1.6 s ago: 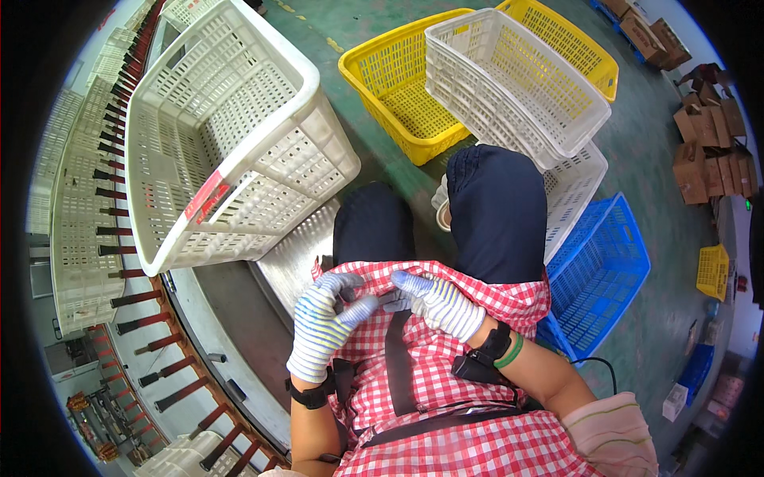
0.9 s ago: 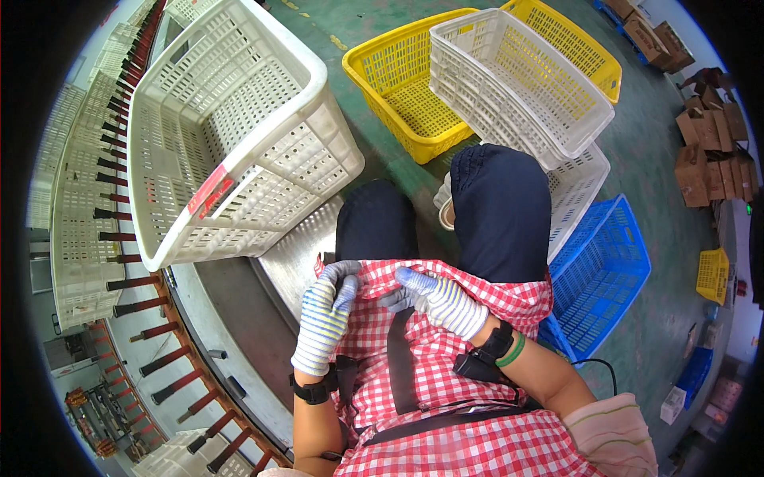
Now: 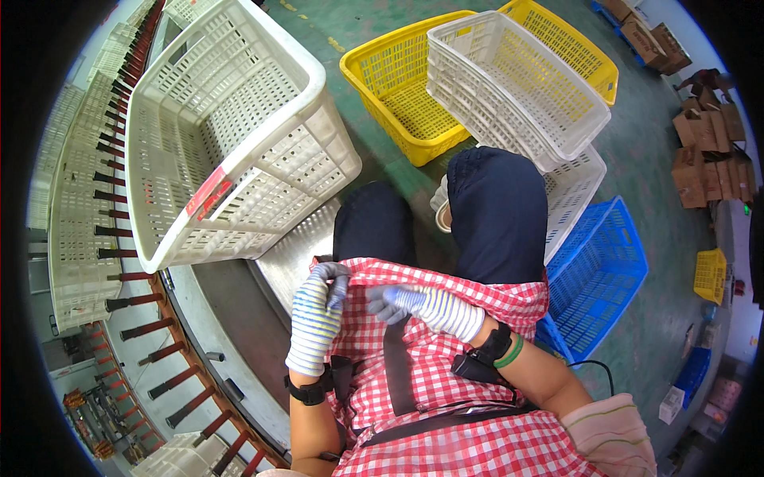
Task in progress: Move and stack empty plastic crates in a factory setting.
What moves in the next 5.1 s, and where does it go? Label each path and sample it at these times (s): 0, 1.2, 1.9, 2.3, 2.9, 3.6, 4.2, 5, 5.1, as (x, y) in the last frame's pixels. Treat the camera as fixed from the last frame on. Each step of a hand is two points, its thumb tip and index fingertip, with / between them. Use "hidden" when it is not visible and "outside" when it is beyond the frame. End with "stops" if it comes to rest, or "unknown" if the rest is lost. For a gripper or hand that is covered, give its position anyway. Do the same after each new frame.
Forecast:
left hand: (344, 284)/(346, 277) (408, 303)/(405, 285) (339, 271)/(339, 265) (382, 296)/(379, 261) (373, 281)/(372, 267) (407, 301)/(412, 289) (392, 278)/(397, 271) (409, 294)/(406, 279) (398, 284)/(397, 275)
right hand: (391, 293)/(371, 302) (435, 283)/(422, 268) unknown

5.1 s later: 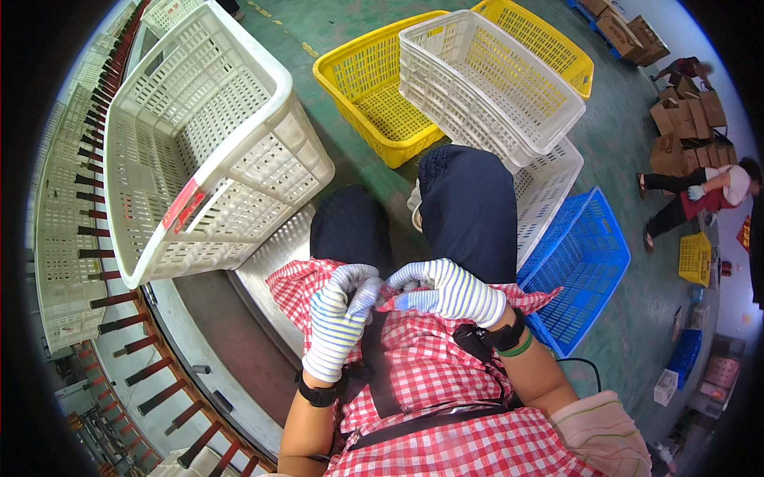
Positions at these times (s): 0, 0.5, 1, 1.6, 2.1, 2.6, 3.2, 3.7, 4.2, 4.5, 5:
left hand: (375, 286)/(374, 276) (397, 296)/(385, 266) (395, 296)/(389, 279) (390, 295)/(390, 288) (368, 281)/(371, 293) (353, 276)/(363, 262) (369, 284)/(366, 259) (365, 233)/(371, 214) (374, 198)/(390, 192) (385, 203)/(396, 199) (385, 203)/(395, 199)
right hand: (399, 303)/(393, 294) (401, 287)/(393, 286) (408, 270)/(402, 265) (408, 267)/(400, 266) (406, 267)/(401, 266) (396, 290)/(390, 284) (403, 280)/(391, 272) (423, 243)/(413, 221) (387, 186)/(381, 180) (381, 192)/(377, 183) (378, 195)/(373, 186)

